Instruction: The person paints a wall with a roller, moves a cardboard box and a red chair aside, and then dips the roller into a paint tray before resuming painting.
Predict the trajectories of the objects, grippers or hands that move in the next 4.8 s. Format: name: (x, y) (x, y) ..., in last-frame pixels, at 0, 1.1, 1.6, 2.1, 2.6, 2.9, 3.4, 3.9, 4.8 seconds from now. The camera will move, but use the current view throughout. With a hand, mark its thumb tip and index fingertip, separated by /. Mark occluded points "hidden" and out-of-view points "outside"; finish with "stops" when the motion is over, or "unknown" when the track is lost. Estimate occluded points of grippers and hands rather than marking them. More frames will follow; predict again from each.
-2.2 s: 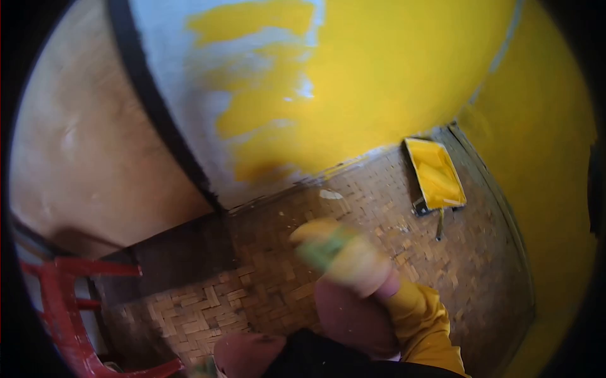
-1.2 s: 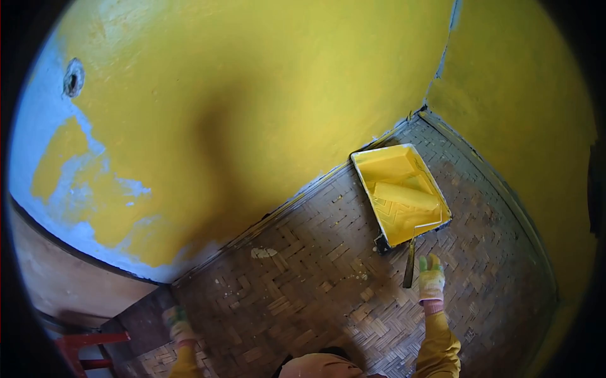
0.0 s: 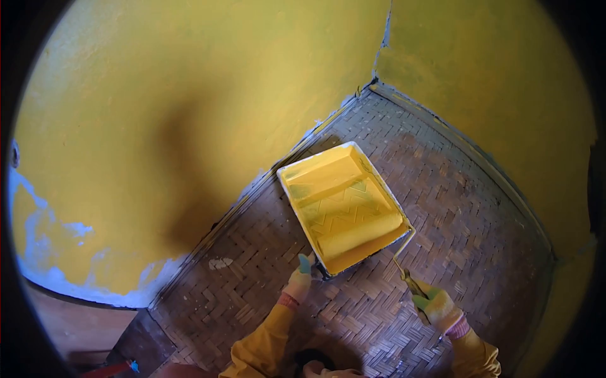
yellow paint roller: (363, 234) hidden (165, 242) (63, 189) (123, 251) (68, 201) (96, 235) (91, 257) (105, 237)
yellow paint tray: (343, 207) hidden (334, 235) stops

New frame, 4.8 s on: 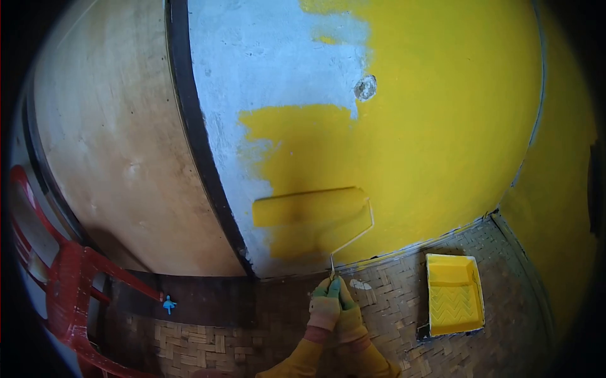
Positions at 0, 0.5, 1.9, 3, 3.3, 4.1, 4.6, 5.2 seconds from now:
yellow paint roller: (309, 206) (312, 210) (253, 188) (313, 113) (307, 249) (298, 235) (287, 232) (292, 253)
left hand: (336, 284)/(335, 282) (339, 281)/(342, 282) (294, 265)/(304, 269) (337, 229)/(341, 216) (326, 305)/(322, 303) (324, 298)/(329, 300) (321, 295)/(330, 296) (316, 310)/(317, 310)
right hand: (330, 299)/(338, 281) (334, 298)/(342, 279) (293, 290)/(300, 262) (331, 238)/(339, 218) (316, 317)/(325, 301) (320, 314)/(328, 293) (319, 313)/(327, 290) (310, 327)/(319, 307)

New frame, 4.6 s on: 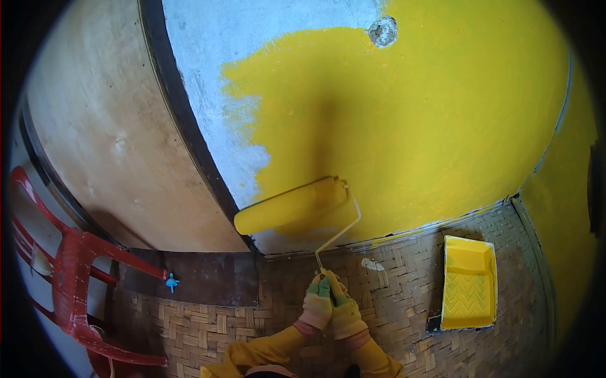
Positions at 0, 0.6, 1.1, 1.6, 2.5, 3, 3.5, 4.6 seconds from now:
yellow paint roller: (290, 206) (297, 229) (306, 250) (308, 243) (320, 245) (328, 242) (313, 250) (304, 251)
left hand: (327, 281)/(336, 282) (321, 294)/(322, 294) (323, 300)/(319, 301) (327, 297)/(323, 298) (342, 303)/(338, 301) (347, 298)/(344, 299) (342, 304)/(337, 302) (329, 311)/(327, 307)
right hand: (323, 301)/(333, 275) (313, 314)/(324, 292) (314, 318)/(323, 301) (318, 315)/(328, 298) (333, 317)/(341, 301) (343, 310)/(348, 297) (340, 316)/(345, 301) (326, 324)/(332, 308)

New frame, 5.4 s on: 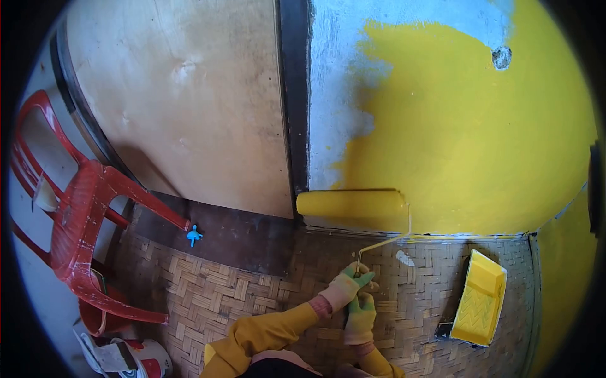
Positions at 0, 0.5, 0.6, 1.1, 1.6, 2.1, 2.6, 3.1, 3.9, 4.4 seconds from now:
yellow paint roller: (350, 204) (348, 228) (346, 220) (342, 223) (338, 225) (335, 228) (332, 228) (375, 241) (382, 235) (379, 232)
left hand: (371, 271)/(368, 274) (365, 275)/(359, 285) (364, 273)/(358, 283) (358, 275)/(349, 283) (352, 274)/(345, 283) (350, 276)/(344, 283) (347, 277)/(340, 284) (386, 298)/(377, 300) (395, 281)/(389, 290) (393, 276)/(389, 283)
right hand: (353, 294)/(357, 290) (340, 296)/(340, 304) (339, 296)/(339, 302) (333, 294)/(332, 301) (325, 295)/(326, 301) (328, 293)/(326, 301) (329, 294)/(326, 306) (363, 315)/(360, 319) (376, 299)/(373, 307) (372, 298)/(371, 302)

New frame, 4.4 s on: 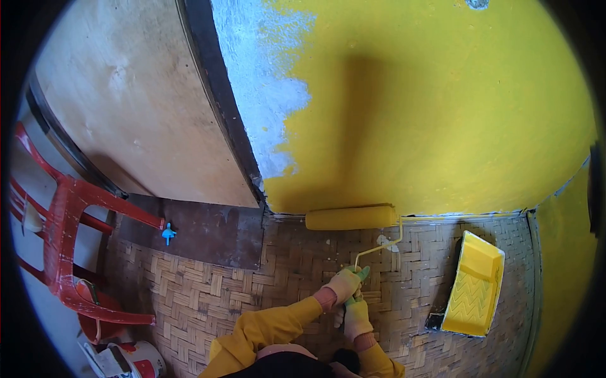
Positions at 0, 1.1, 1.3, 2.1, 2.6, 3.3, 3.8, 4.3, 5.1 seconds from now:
yellow paint roller: (350, 218) (357, 225) (367, 220) (320, 204) (312, 201) (308, 193) (298, 131) (291, 124) (302, 131)
left hand: (369, 267)/(365, 275) (371, 280)/(366, 289) (381, 274)/(376, 284) (343, 277)/(342, 264) (332, 269)/(332, 269) (330, 260)/(320, 268) (330, 237)/(316, 247) (327, 231)/(312, 243) (332, 242)/(326, 242)
right hand: (345, 293)/(345, 298) (344, 304)/(344, 308) (360, 295)/(352, 309) (323, 295)/(323, 295) (309, 288)/(309, 286) (302, 283)/(307, 274) (292, 262)/(299, 249) stops

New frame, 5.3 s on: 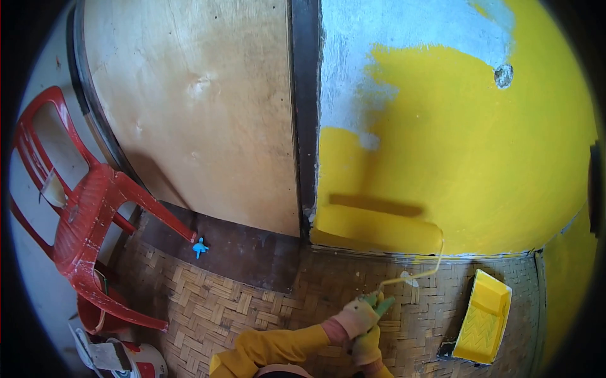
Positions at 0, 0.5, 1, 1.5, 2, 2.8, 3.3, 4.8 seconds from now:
yellow paint roller: (377, 228) (389, 226) (388, 222) (365, 222) (362, 218) (357, 210) (355, 211) (393, 143)
left hand: (383, 307)/(386, 299) (404, 290)/(397, 292) (405, 291)/(397, 294) (386, 288)/(379, 297) (381, 285)/(370, 295) (375, 281)/(363, 292) (372, 282)/(360, 293) (416, 248)/(410, 252)
right hand: (357, 312)/(358, 303) (376, 310)/(373, 308) (376, 310)/(373, 311) (355, 310)/(353, 306) (350, 307)/(349, 303) (340, 306)/(339, 303) (339, 304)/(340, 301) (377, 278)/(371, 279)

